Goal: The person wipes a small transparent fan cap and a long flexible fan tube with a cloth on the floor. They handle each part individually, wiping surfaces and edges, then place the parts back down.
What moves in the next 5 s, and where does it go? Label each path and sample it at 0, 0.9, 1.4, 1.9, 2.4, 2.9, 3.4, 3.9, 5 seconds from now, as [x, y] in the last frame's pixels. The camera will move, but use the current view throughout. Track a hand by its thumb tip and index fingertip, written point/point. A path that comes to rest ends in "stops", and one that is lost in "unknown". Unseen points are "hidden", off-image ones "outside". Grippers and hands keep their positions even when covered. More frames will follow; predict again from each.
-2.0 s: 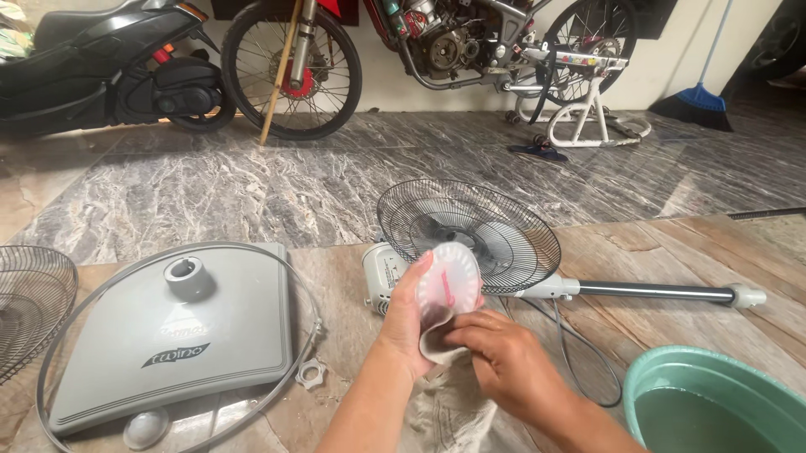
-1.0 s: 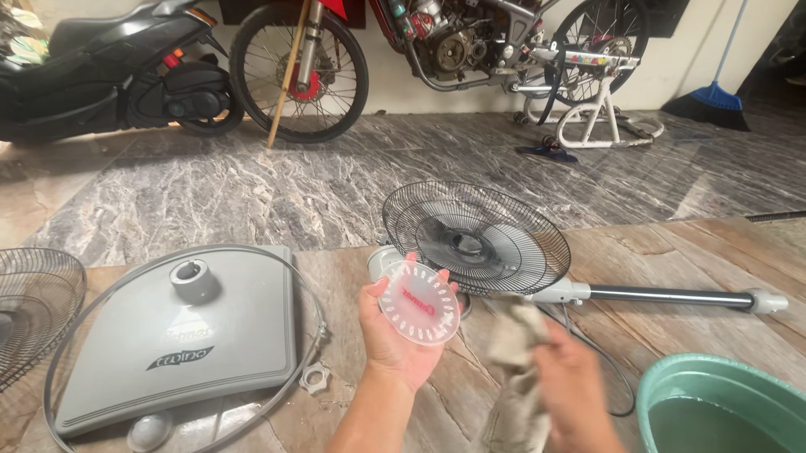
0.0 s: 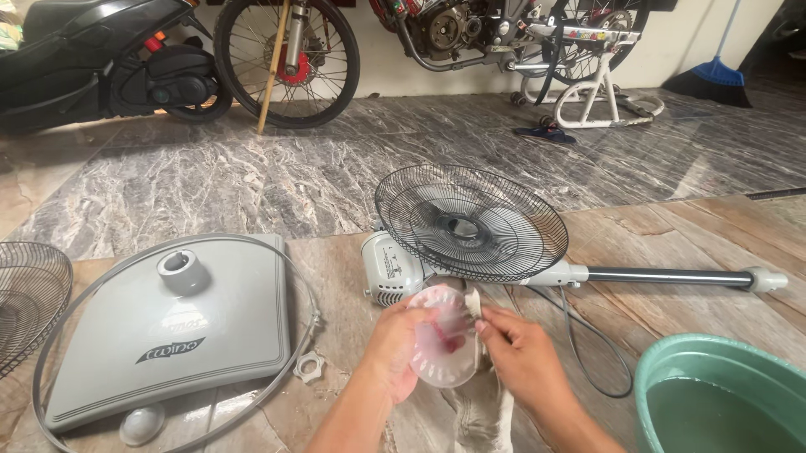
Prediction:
transparent round fan cap with red logo: [443, 336] [441, 341] [426, 324] [411, 336] [427, 341] [395, 339] [409, 353] [407, 341] [413, 344]
beige cloth: [485, 396] [489, 415] [459, 418] [432, 374] [447, 417] [453, 402] [458, 427] [504, 368] [428, 374]
left hand: [436, 311]/[450, 296] [424, 315]/[447, 297] [408, 310]/[420, 277] [410, 313]/[416, 280] [414, 296]/[435, 281] [371, 295]/[394, 284] [373, 314]/[406, 301] [362, 301]/[401, 284] [390, 315]/[414, 303]
right hand: [477, 326]/[469, 315] [492, 337]/[484, 315] [477, 388]/[466, 373] [442, 358]/[424, 337] [460, 354]/[435, 327] [485, 362]/[489, 322] [496, 451]/[505, 427] [542, 297]/[528, 300] [432, 380]/[422, 354]

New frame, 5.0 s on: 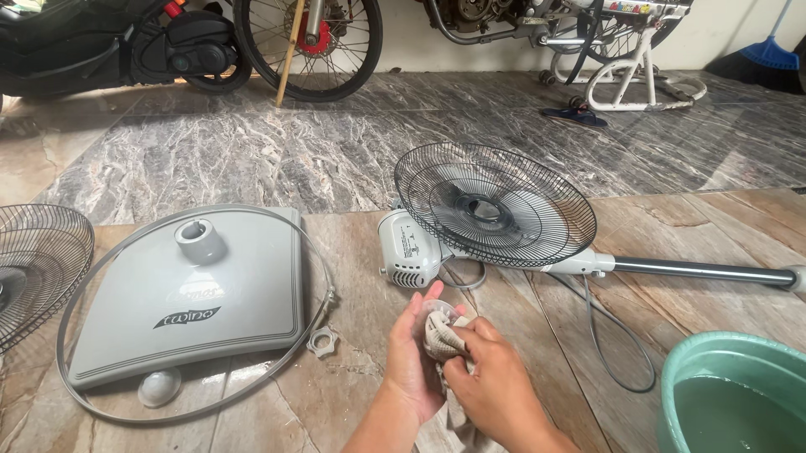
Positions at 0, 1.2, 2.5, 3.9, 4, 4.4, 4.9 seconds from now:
transparent round fan cap with red logo: [436, 327] [448, 315] [456, 357] [508, 293] [506, 296] [502, 304] [477, 301]
beige cloth: [451, 359] [429, 352] [471, 342] [528, 348] [528, 334] [523, 337] [516, 359]
left hand: [414, 297]/[438, 286] [414, 280]/[454, 268] [438, 300]/[469, 292] [495, 336]/[464, 334] [509, 353]/[483, 354] [507, 362]/[513, 402] [439, 302]/[452, 294]
right hand: [455, 365]/[445, 338] [437, 370]/[433, 316] [489, 345]/[475, 312] [545, 317]/[544, 296] [541, 319]/[537, 303] [542, 324]/[535, 316] [554, 318]/[540, 317]

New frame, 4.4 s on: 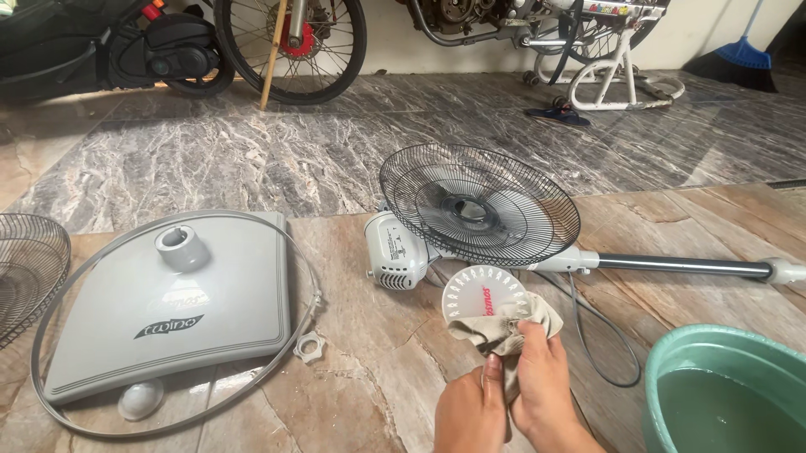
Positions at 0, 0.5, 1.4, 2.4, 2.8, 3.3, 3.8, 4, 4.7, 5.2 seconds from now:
transparent round fan cap with red logo: [486, 302] [461, 300] [481, 313] [461, 297] [477, 297] [482, 319] [455, 324] [451, 329] [433, 311] [447, 314]
beige cloth: [508, 335] [500, 357] [496, 307] [540, 342] [494, 316] [524, 360] [504, 364] [497, 361] [513, 349] [466, 315]
left hand: [492, 360]/[499, 400] [423, 301]/[437, 293] [476, 309]/[483, 296] [425, 306]/[433, 289] [450, 311]/[460, 299] [442, 320]/[455, 307] [433, 281]/[453, 291] [426, 281]/[451, 294] [398, 281]/[432, 251] [425, 286]/[462, 265]
right hand: [526, 322]/[519, 313] [538, 315]/[524, 314] [499, 339]/[498, 297] [533, 333]/[530, 298] [486, 333]/[495, 293] [564, 293]/[541, 301] [519, 323]/[517, 303] [503, 359]/[494, 313] [559, 289]/[540, 286] [454, 353]/[460, 298]

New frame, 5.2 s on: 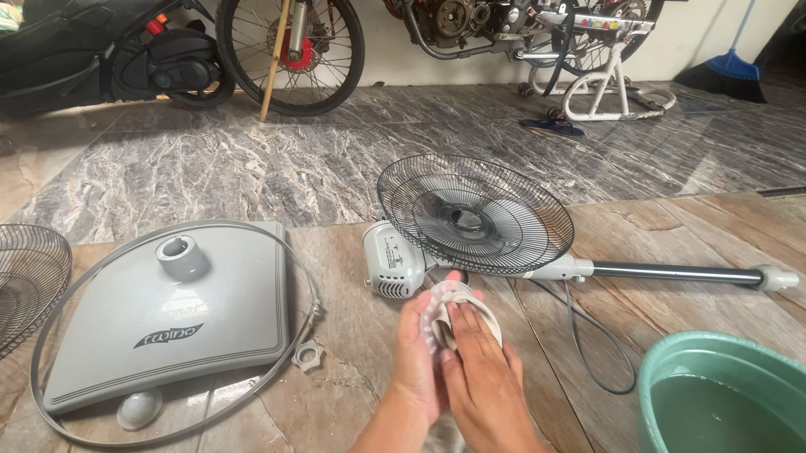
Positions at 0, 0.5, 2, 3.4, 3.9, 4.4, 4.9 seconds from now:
transparent round fan cap with red logo: [445, 320] [438, 353] [448, 338] [446, 335] [435, 332] [439, 350] [445, 353]
beige cloth: [463, 321] [457, 366] [465, 413] [520, 379] [461, 388] [457, 370] [483, 379]
left hand: [422, 292]/[459, 271] [423, 313]/[457, 292] [423, 303]/[458, 287] [409, 293]/[452, 276] [415, 292]/[455, 278] [428, 305]/[467, 293] [446, 300]/[488, 305]
right hand: [451, 358]/[457, 304] [471, 367]/[458, 332] [490, 379]/[468, 352] [547, 315]/[529, 303] [486, 375]/[462, 344] [465, 382]/[462, 350] [512, 342]/[502, 313]

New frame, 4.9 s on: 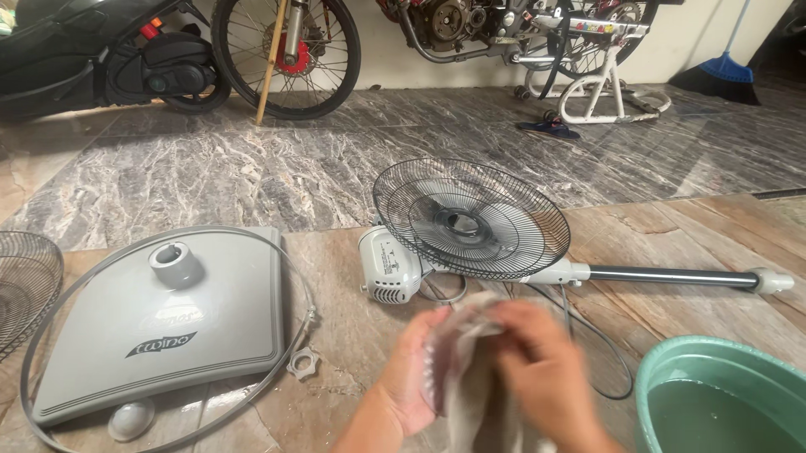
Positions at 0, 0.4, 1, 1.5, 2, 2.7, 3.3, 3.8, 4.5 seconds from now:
transparent round fan cap with red logo: [440, 359] [446, 382] [446, 364] [444, 396] [450, 383] [433, 331] [456, 316] [466, 319] [479, 325]
beige cloth: [479, 384] [464, 401] [515, 371] [491, 403] [514, 380] [482, 402] [520, 375] [489, 365] [536, 397]
left hand: [440, 305]/[482, 309] [447, 318]/[482, 335] [433, 301]/[467, 305] [448, 336]/[465, 348] [469, 323]/[499, 319] [404, 289]/[438, 283] [426, 317]/[431, 320] [463, 339]/[474, 329] [443, 324]/[454, 317]
right hand: [507, 346]/[496, 317] [459, 356]/[468, 340] [548, 327]/[540, 305] [482, 359]/[475, 351] [538, 333]/[533, 320] [504, 381]/[495, 375] [556, 324]/[552, 310] [501, 352]/[479, 315] [560, 345]/[579, 324]

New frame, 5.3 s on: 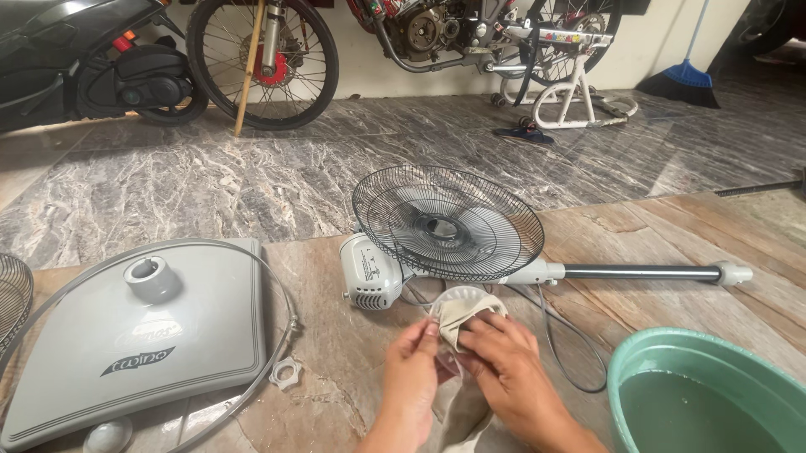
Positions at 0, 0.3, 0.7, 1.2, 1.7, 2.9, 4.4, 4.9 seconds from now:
transparent round fan cap with red logo: [463, 325] [464, 337] [441, 337] [407, 338] [424, 322] [418, 332] [414, 331] [404, 345]
beige cloth: [463, 371] [486, 386] [450, 394] [465, 405] [438, 415] [435, 409] [425, 361] [468, 414]
left hand: [434, 327]/[449, 322] [436, 337]/[449, 329] [419, 332]/[432, 345] [364, 305]/[395, 287] [392, 312]/[429, 276] [399, 328]/[428, 298] [389, 317]/[416, 288] [391, 296]/[404, 307]
right hand: [475, 359]/[474, 333] [502, 324]/[511, 304] [453, 364]/[454, 333] [496, 367]/[485, 345] [439, 371]/[424, 345] [419, 364]/[421, 367] [419, 363]/[422, 336] [483, 386]/[466, 365]

